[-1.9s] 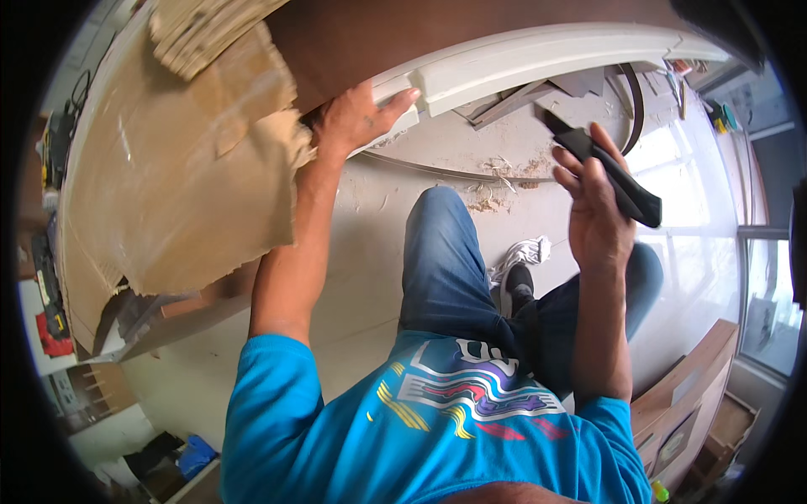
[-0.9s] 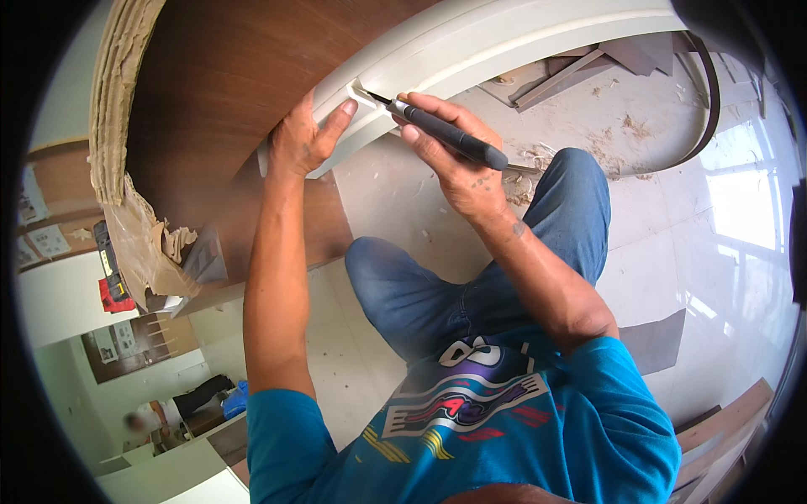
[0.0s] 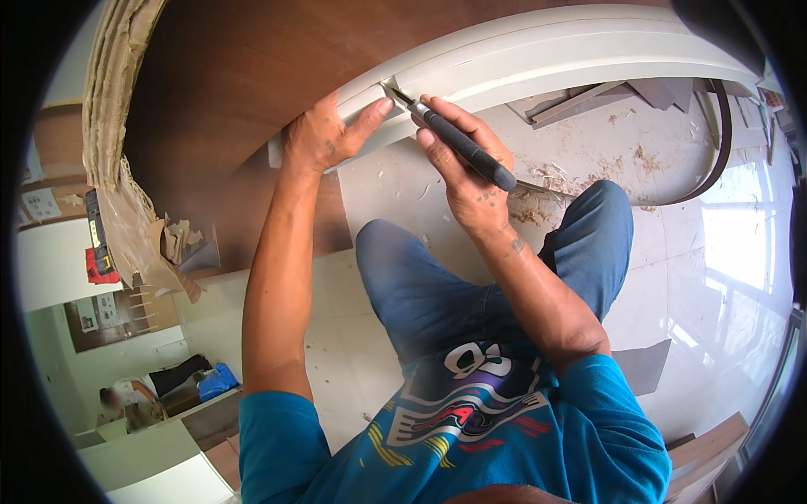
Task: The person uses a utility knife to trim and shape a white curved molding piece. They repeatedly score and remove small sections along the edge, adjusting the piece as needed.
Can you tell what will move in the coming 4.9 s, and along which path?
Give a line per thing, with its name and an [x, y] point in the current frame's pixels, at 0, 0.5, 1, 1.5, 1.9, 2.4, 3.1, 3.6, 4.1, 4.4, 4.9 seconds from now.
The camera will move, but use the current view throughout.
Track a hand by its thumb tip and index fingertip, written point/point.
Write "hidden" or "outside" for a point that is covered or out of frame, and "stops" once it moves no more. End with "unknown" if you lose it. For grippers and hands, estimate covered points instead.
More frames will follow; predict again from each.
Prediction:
black utility knife: [455, 139] [458, 130] [466, 122] [464, 133] [457, 137] [461, 122] [471, 128] [460, 131] [476, 120] [474, 127] [459, 137]
right hand: [420, 137]/[430, 103] [423, 130]/[431, 99] [431, 125]/[433, 99] [426, 131]/[432, 99] [419, 134]/[430, 103] [421, 123]/[427, 95] [429, 128]/[433, 98] [421, 129]/[428, 99] [437, 125]/[436, 99] [434, 128]/[435, 97] [418, 133]/[426, 101]

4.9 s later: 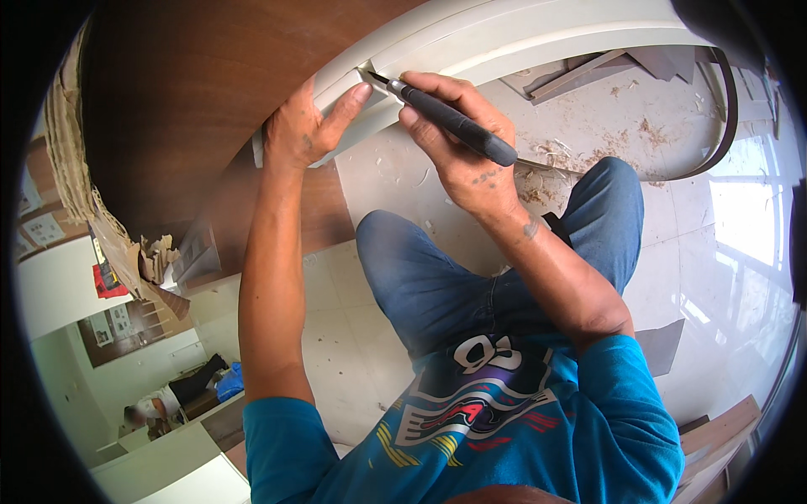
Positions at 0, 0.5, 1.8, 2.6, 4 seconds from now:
black utility knife: [448, 118] [450, 103] [465, 101] [446, 117] [451, 118]
right hand: [403, 117]/[408, 82] [407, 108]/[409, 77] [419, 111]/[416, 82] [401, 118]/[406, 83] [405, 119]/[410, 83]

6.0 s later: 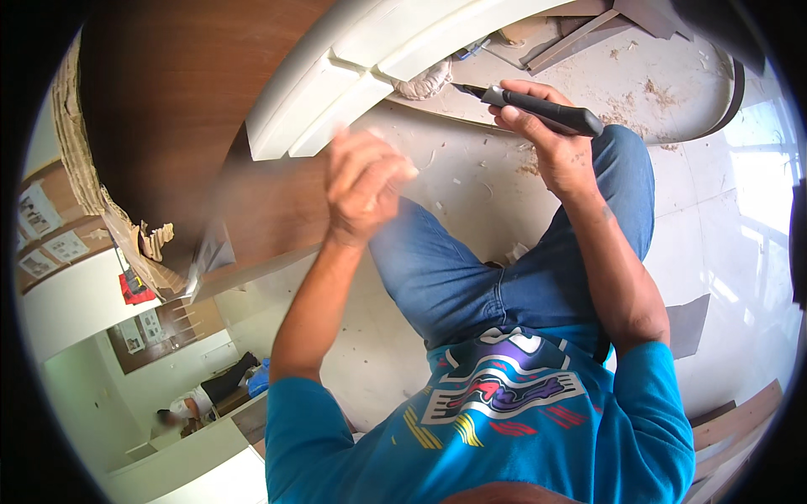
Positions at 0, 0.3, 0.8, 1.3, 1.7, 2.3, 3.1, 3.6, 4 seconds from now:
black utility knife: [533, 107] [498, 98] [464, 92] [448, 93] [445, 89] [463, 78] [440, 91] [457, 90] [553, 103]
left hand: [395, 155]/[392, 150] [364, 127]/[313, 97] [385, 83]/[310, 49] [378, 83]/[312, 49] [379, 81]/[314, 47] [383, 82]/[315, 47] [382, 80]/[314, 46] [383, 80]/[316, 48] [379, 83]/[333, 70]
right hand: [506, 110]/[503, 88] [463, 107]/[462, 78] [430, 102]/[428, 73] [416, 101]/[413, 73] [413, 98]/[411, 71] [430, 92]/[423, 69] [411, 101]/[407, 73] [427, 103]/[421, 77] [522, 103]/[518, 73]

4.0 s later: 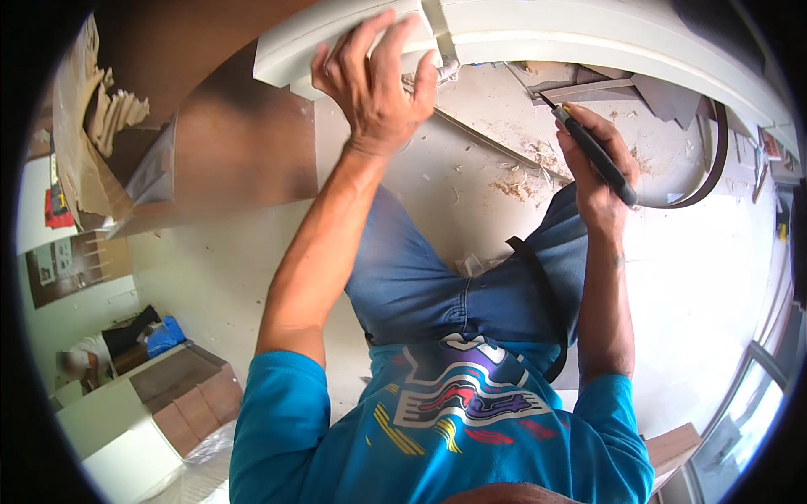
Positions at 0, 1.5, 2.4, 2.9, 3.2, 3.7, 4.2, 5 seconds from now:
black utility knife: [591, 149] [516, 45] [491, 51] [498, 45] [497, 46] [489, 47] [489, 65] [480, 45]
left hand: [437, 56]/[405, 20] [490, 35]/[471, 38] [495, 34]/[470, 32] [498, 34]/[474, 33] [496, 34]/[469, 35] [491, 33]/[475, 34] [482, 31]/[468, 32] [489, 32]/[472, 28]
right hand: [563, 137]/[572, 110] [499, 55]/[481, 26] [484, 60]/[452, 34] [491, 57]/[463, 28] [486, 60]/[457, 32] [480, 58]/[450, 33] [486, 65]/[450, 40] [475, 54]/[444, 28]

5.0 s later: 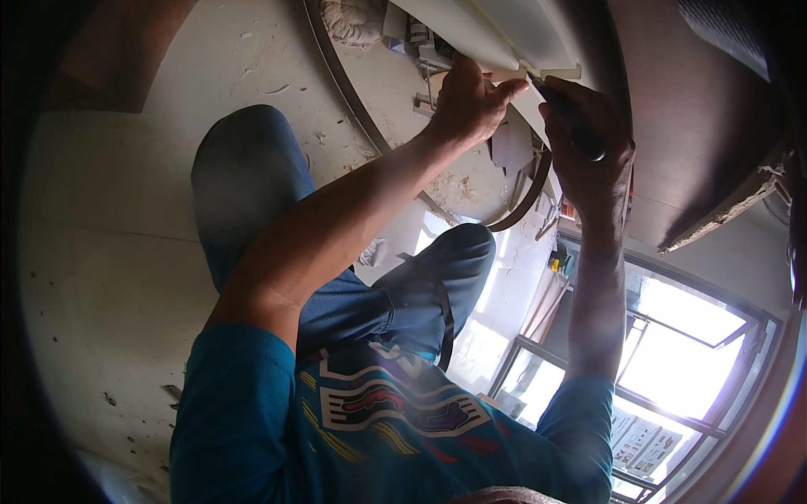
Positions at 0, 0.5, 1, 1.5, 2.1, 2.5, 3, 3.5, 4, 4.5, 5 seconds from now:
black utility knife: [567, 117] [579, 129] [575, 128] [581, 131] [579, 135] [584, 131] stops
left hand: [531, 83]/[503, 57] [523, 84]/[499, 61] [527, 82]/[499, 62] [525, 82]/[497, 58] [524, 84]/[490, 55] [522, 84]/[491, 52] [519, 86]/[484, 51] [522, 85]/[489, 53] [519, 84]/[486, 52] [522, 85]/[487, 51] [522, 83]/[496, 56]
right hand: [550, 111]/[558, 82] [554, 121]/[565, 93] [552, 118]/[561, 94] [552, 122]/[564, 101] [551, 125]/[563, 106] [554, 119]/[566, 102] stops

